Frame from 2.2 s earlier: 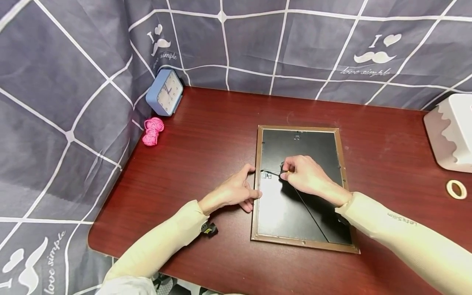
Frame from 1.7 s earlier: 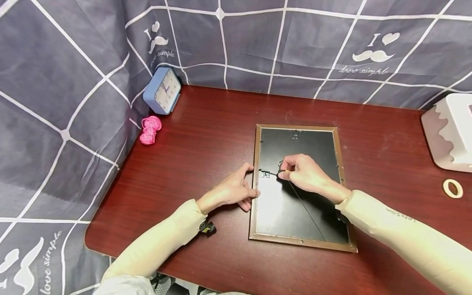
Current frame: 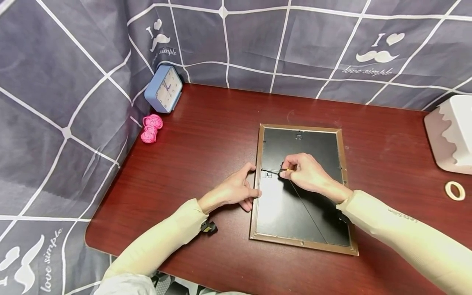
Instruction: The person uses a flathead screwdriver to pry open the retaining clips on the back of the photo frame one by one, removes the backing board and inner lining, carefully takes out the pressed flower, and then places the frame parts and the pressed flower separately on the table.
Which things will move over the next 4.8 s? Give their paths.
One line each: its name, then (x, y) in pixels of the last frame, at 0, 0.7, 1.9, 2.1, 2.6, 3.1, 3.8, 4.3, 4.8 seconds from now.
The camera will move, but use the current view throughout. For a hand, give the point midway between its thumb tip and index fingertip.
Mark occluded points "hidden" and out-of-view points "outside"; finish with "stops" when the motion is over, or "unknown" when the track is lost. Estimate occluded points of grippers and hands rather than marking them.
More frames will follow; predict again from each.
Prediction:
yellow-handled flathead screwdriver: (283, 173) (283, 173) (287, 146) stops
left hand: (262, 182) (262, 182) (263, 157) (263, 157) stops
right hand: (285, 175) (284, 174) (290, 149) (289, 149) stops

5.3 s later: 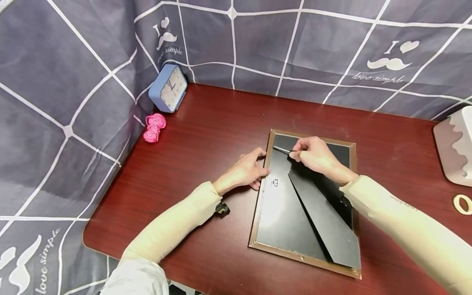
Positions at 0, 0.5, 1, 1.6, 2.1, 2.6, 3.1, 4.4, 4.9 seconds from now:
wooden photo frame: (308, 199) (308, 199) (315, 204) (314, 205) (316, 202) (318, 196) (316, 185) stops
black backing board with stand: (308, 199) (308, 199) (315, 204) (314, 205) (316, 202) (318, 196) (316, 185) stops
yellow-handled flathead screwdriver: (293, 153) (293, 153) (314, 159) (322, 167) (305, 171) (285, 173) (281, 175) stops
left hand: (271, 163) (272, 164) (285, 132) (282, 140) (258, 159) (254, 175) (256, 177) (258, 180) (257, 181)
right hand: (295, 156) (295, 157) (316, 164) (323, 171) (307, 176) (287, 177) stops

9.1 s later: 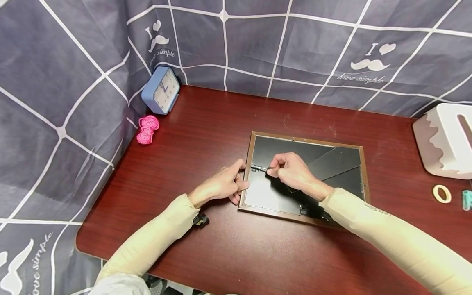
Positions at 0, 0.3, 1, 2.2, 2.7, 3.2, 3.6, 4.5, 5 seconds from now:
wooden photo frame: (305, 179) (305, 179) (307, 180) (294, 187) (288, 187) (289, 195) (287, 190) (283, 187) (283, 187)
black backing board with stand: (305, 179) (305, 179) (307, 180) (294, 186) (287, 187) (288, 194) (287, 190) (283, 186) (283, 186)
yellow-handled flathead screwdriver: (270, 170) (272, 168) (337, 183) hidden hidden outside stops
left hand: (251, 178) (251, 177) (258, 145) (241, 162) (234, 178) (236, 194) stops
right hand: (272, 174) (273, 172) (313, 177) unknown

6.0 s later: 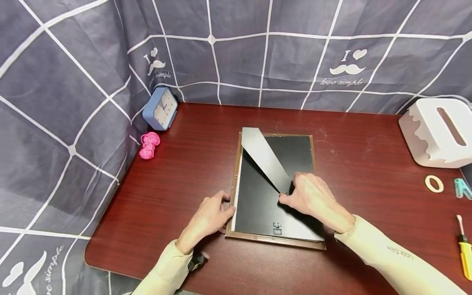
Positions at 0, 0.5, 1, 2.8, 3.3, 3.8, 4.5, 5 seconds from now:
black backing board with stand: (278, 184) (290, 191) (290, 191) (377, 156) (369, 154) stops
right hand: (294, 196) (305, 203) (335, 219) (428, 195) (420, 193) (425, 194) stops

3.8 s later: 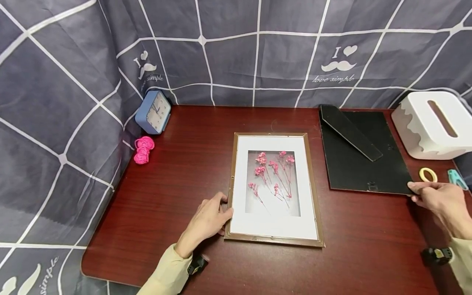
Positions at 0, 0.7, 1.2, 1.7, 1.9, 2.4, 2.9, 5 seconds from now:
pink pressed flower sprig: (284, 169) (284, 169) (284, 169) (284, 169) (284, 169) (284, 169) (282, 169) (401, 210)
right hand: (420, 187) (418, 189) (419, 190) (344, 181) (314, 180) (292, 181) (292, 179) (413, 220)

